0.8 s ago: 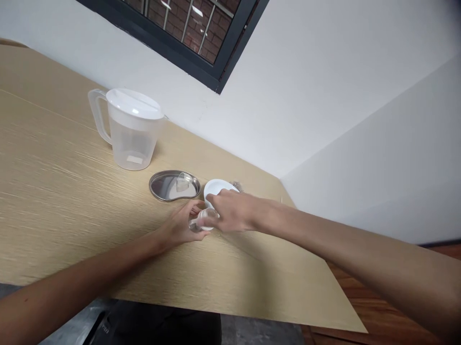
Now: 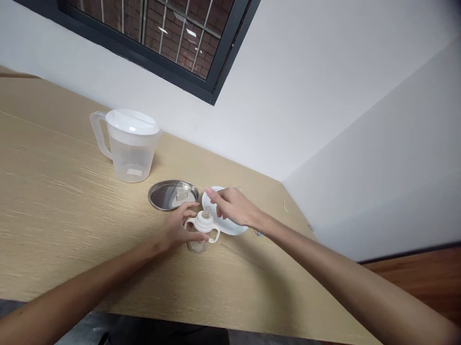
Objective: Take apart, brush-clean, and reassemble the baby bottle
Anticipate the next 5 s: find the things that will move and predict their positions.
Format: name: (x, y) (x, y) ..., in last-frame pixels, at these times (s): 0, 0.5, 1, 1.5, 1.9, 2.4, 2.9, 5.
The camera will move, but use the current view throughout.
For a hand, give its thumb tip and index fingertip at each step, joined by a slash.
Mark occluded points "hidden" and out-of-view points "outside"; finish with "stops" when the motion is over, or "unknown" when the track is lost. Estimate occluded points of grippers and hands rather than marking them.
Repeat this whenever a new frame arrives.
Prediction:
baby bottle body with white handles: (200, 238) (200, 238) (199, 228) (197, 225) (193, 224) (190, 224) (192, 223) (193, 228)
clear bottle cap: (182, 193) (182, 193) (186, 189) (226, 199) (207, 212) stops
left hand: (207, 238)/(199, 206) (207, 235)/(208, 214) (206, 237)/(204, 212) (204, 233)/(202, 210) (204, 233)/(201, 210) (203, 233)/(199, 210) (203, 233)/(201, 207) unknown
right hand: (204, 192)/(217, 215) (199, 186)/(199, 179) (184, 191)/(188, 182) (223, 209)/(219, 193) (211, 220)/(206, 212) (208, 224)/(200, 216) (211, 227)/(205, 201) unknown

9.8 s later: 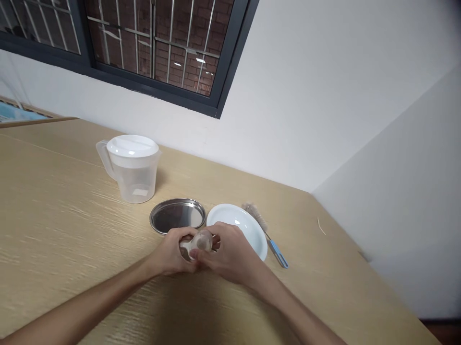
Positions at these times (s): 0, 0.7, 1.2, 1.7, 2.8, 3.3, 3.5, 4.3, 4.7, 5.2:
white screw collar ring: (199, 246) (198, 249) (195, 246) (195, 247) (197, 247) (199, 245) (198, 247) (201, 246) (204, 241) (209, 230)
clear bottle cap: (203, 241) (244, 214) (250, 217) (237, 222) (255, 226) stops
clear silicone nipple: (202, 241) (200, 243) (193, 242) (193, 243) (194, 246) (194, 244) (193, 245) (195, 240) (197, 234) (207, 223)
left hand: (196, 263)/(204, 245) (201, 263)/(201, 245) (200, 257)/(202, 241) (202, 260)/(201, 241) (194, 263)/(201, 246) (193, 265)/(201, 242) (194, 264)/(200, 242) (199, 264)/(201, 240) (200, 265)/(202, 241) (204, 252)/(202, 238)
right hand: (196, 249)/(205, 252) (233, 223)/(236, 190) (244, 223)/(243, 207) (231, 231)/(232, 221) (200, 253)/(198, 245) (194, 256)/(203, 237) (208, 261)/(198, 243) (208, 257)/(198, 225) (213, 248)/(200, 224) (212, 226)/(207, 213)

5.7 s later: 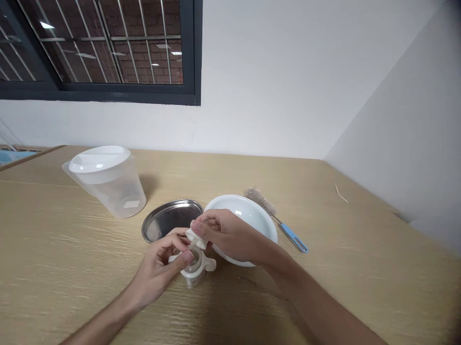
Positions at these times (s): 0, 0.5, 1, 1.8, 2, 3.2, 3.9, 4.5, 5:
white screw collar ring: (197, 236) (197, 234) (198, 232) (231, 209) (232, 211) (260, 194) (336, 186) (295, 192) (262, 213)
clear silicone nipple: (200, 228) (198, 234) (199, 232) (235, 223) (239, 233) stops
straw with translucent disc: (191, 243) (189, 243) (188, 242) (194, 240) (194, 239) (142, 237) (221, 216) (223, 215) (225, 219)
left hand: (192, 252)/(188, 261) (190, 250)/(186, 261) (189, 247)/(182, 259) (190, 254)/(184, 265) (191, 253)/(184, 265) (168, 249)/(164, 248) (242, 226)/(226, 232) (237, 213)/(223, 216) (238, 212)/(225, 215)
right hand: (191, 223)/(199, 244) (194, 215)/(201, 237) (196, 211)/(197, 231) (225, 204)/(228, 202) (226, 207)/(239, 210) (253, 187)/(260, 193) (318, 174)/(317, 185) (288, 184)/(278, 181) (254, 214)/(251, 207)

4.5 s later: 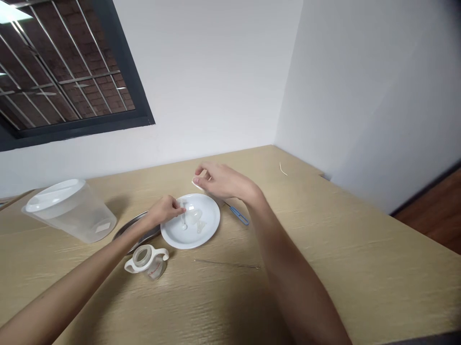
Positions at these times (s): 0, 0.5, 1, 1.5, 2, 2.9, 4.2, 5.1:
white screw collar ring: (198, 183) (203, 204) (202, 209) (200, 209) (198, 208) (197, 210) stops
left hand: (187, 210)/(178, 215) (186, 209)/(179, 214) (174, 204)/(168, 213) (168, 210)/(162, 222) (140, 212)/(139, 223) (120, 225)/(124, 245) (123, 224)/(137, 243) (122, 226)/(135, 236)
right hand: (195, 179)/(196, 177) (198, 206)/(199, 201) (200, 213)/(199, 207) (198, 214)/(199, 209) (196, 214)/(196, 209) (198, 213)/(199, 207) (196, 193)/(199, 201) (194, 187)/(198, 195)

